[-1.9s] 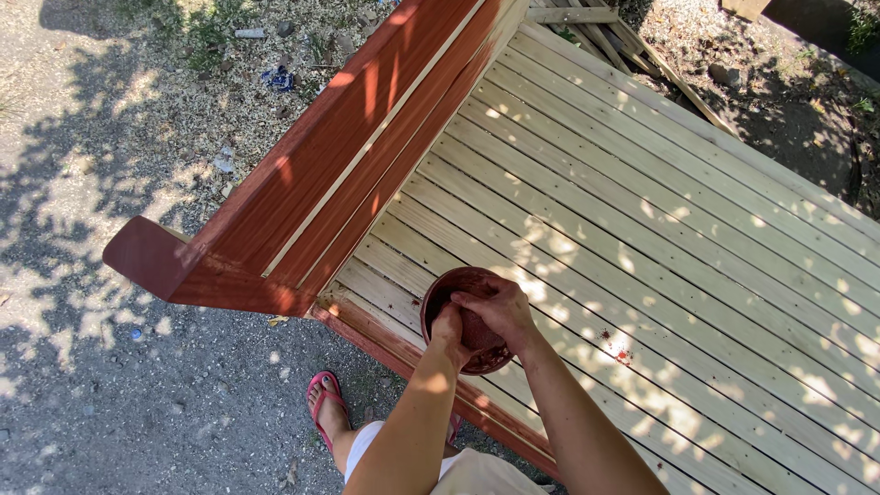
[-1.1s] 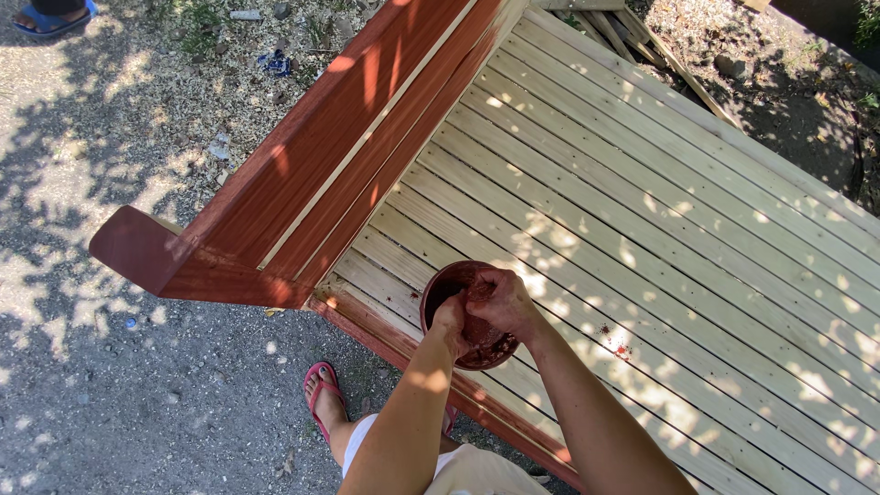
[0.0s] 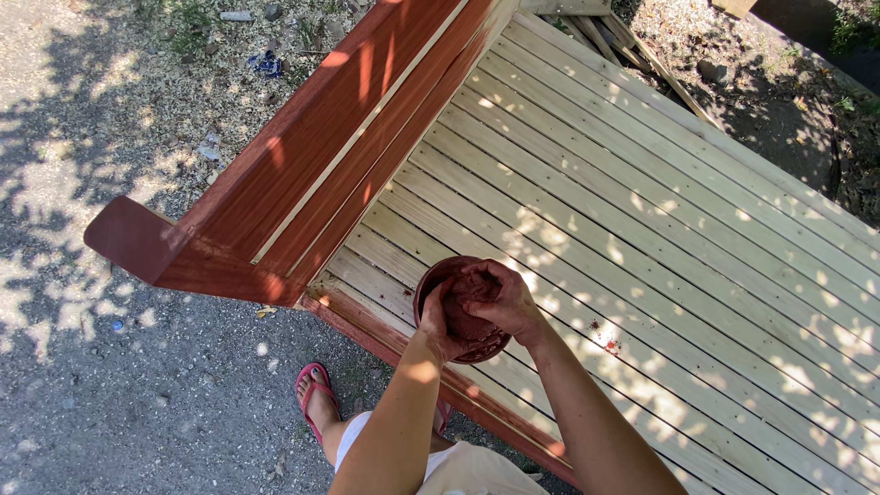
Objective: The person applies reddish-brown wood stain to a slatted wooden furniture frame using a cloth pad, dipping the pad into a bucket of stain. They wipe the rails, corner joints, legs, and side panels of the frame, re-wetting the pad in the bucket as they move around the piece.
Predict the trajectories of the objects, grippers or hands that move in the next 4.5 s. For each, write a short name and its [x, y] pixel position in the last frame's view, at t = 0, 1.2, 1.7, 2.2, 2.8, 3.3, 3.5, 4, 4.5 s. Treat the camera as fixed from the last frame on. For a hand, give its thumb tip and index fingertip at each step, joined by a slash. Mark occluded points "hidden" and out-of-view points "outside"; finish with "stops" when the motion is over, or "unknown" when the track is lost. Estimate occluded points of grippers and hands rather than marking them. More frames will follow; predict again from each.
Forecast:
left hand: [446, 283]/[474, 287] [447, 289]/[460, 282] [444, 292]/[472, 284] [455, 289]/[482, 293] [464, 285]/[487, 291] [461, 272]/[486, 284] [461, 274]/[463, 279] [455, 284]/[461, 282] [455, 275]/[487, 278]
right hand: [464, 307]/[464, 278] [463, 293]/[479, 281] [460, 297]/[473, 285] [457, 300]/[463, 275] [462, 299]/[470, 275] [469, 289]/[477, 272] [479, 280]/[495, 256] [478, 272]/[490, 272] [465, 279]/[484, 272]

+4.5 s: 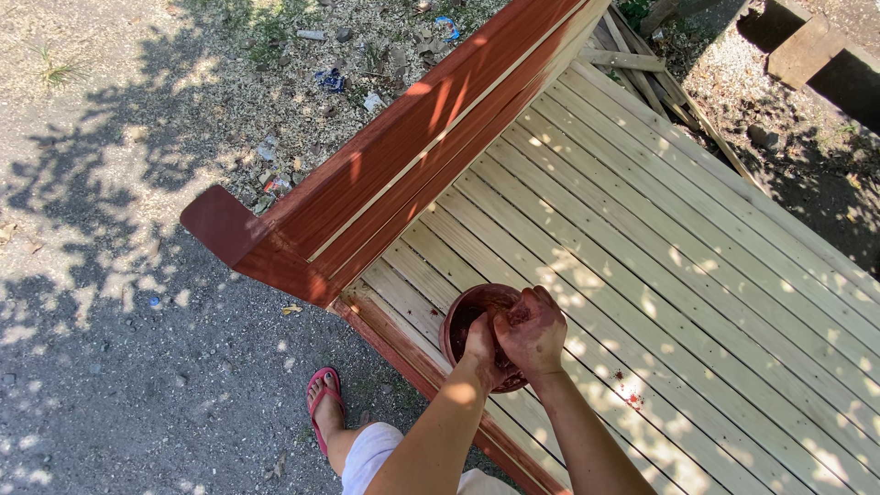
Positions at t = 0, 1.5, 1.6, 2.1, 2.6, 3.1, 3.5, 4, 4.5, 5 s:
stain-soaked cloth pad: [509, 327] [504, 319] [507, 317] [512, 319] [511, 325] [495, 325] [470, 334] [308, 328] [213, 313] [242, 274]
reddish plastic stain bucket: [490, 337] [490, 337] [490, 337] [490, 337] [490, 337] [488, 334] [466, 339] [296, 353] [212, 324] [245, 279]
left hand: [488, 307]/[518, 315] [481, 311]/[481, 294] [483, 310]/[483, 293] [491, 312]/[501, 297] [508, 297]/[501, 292] [500, 314]/[482, 301] [484, 328]/[447, 313] [327, 349]/[303, 325] [227, 320]/[202, 303] [255, 289]/[238, 281]
right hand: [500, 313]/[520, 309] [533, 310]/[540, 307] [540, 310]/[543, 310] [550, 312]/[545, 310] [540, 314]/[531, 317] [526, 348]/[540, 335] [509, 342]/[513, 329] [338, 344]/[343, 324] [249, 335]/[262, 321] [265, 295]/[285, 289]

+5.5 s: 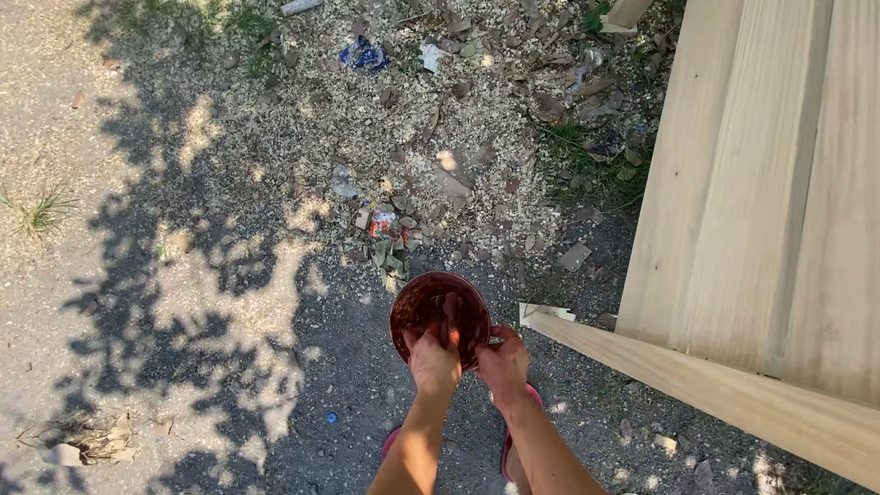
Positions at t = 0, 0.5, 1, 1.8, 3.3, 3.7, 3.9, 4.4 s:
stain-soaked cloth pad: [443, 319] [468, 297] [484, 262] [526, 300] hidden [751, 438] [827, 486] outside
reddish plastic stain bucket: [440, 323] [472, 306] [474, 347] stops
left hand: [456, 330]/[440, 325] [469, 294]/[468, 289] [483, 258]/[473, 238] [522, 291]/[521, 247] outside [877, 324]/outside outside outside
right hand: [479, 346]/[484, 329] [493, 321]/[499, 308] [494, 281]/[510, 250] [565, 276]/[547, 258] unknown

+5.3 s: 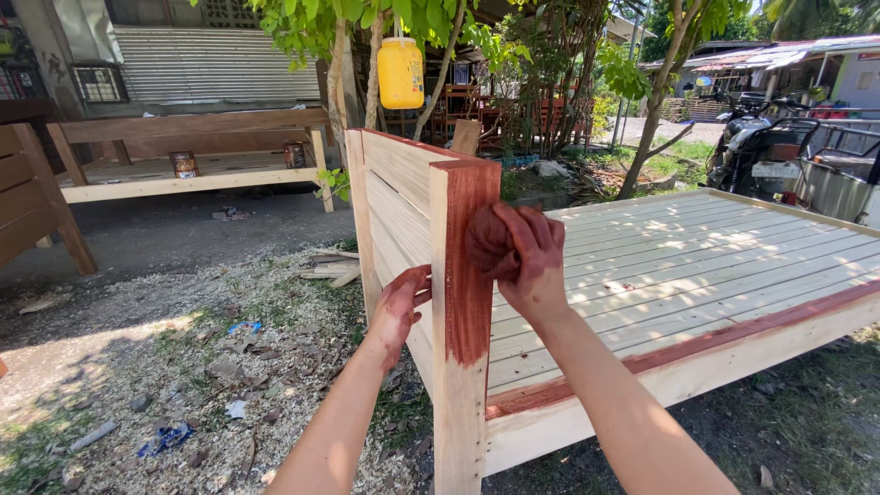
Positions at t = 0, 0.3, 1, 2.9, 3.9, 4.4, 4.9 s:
stain-soaked cloth pad: [492, 241] [503, 184] [492, 234] [464, 250] hidden outside [461, 457]
left hand: [418, 273]/[434, 269] [418, 271]/[433, 269] [417, 272]/[436, 266] [418, 377]/[440, 373] [393, 374]/[413, 358] [407, 439]/[417, 423] [400, 418]/[414, 402]
right hand: [505, 251]/[493, 191] [509, 204]/[503, 151] [501, 233]/[479, 191] [455, 277]/[459, 257] unknown

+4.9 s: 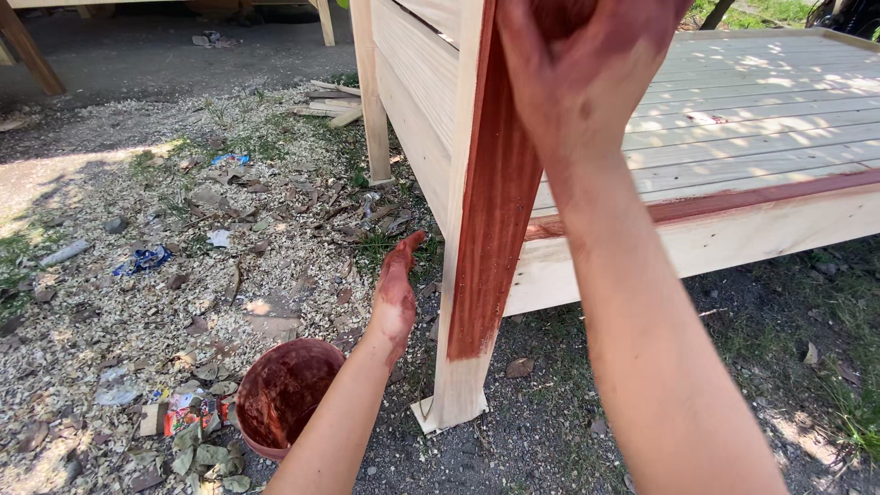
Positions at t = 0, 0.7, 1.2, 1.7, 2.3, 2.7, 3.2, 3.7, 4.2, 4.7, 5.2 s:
stain-soaked cloth pad: [476, 297] [522, 112] [497, 322] [540, 116] outside hidden [514, 75] [483, 335] [472, 407] [497, 418] [477, 447]
left hand: [398, 248]/[418, 235] [402, 249]/[421, 245] [423, 248]/[440, 246] [426, 245]/[436, 237] [410, 162]/[418, 157] [413, 131]/[422, 128] [391, 192]/[410, 182] [411, 290]/[419, 281] [406, 338]/[415, 332] [409, 350]/[416, 345] [411, 364]/[418, 358]

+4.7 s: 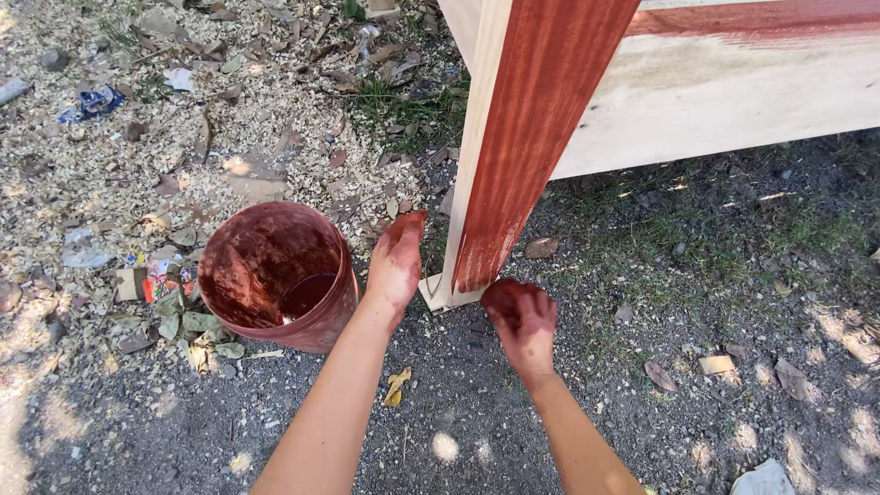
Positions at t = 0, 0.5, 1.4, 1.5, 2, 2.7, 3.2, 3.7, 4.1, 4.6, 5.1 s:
stain-soaked cloth pad: [509, 300] [484, 326] [484, 349] [480, 342] [475, 321] [464, 344] [460, 321] [512, 311] [476, 328] [512, 308] [488, 315]
left hand: [412, 221]/[421, 217] [415, 238]/[423, 232] [414, 251]/[424, 248] [408, 258]/[415, 254] [408, 256]/[415, 253] [414, 251]/[420, 251] [402, 250]/[410, 245] [418, 240]/[422, 237] [411, 249]/[418, 249] [404, 248]/[416, 247] [416, 245]/[425, 242]
right hand: [492, 307]/[508, 290] [493, 294]/[490, 292] [500, 322]/[482, 323] [497, 322]/[482, 321] [487, 287]/[461, 291] [481, 322]/[461, 328] [478, 294]/[454, 295] [534, 299]/[505, 288] [489, 305]/[470, 306] [523, 290]/[518, 274] [508, 285]/[495, 292]

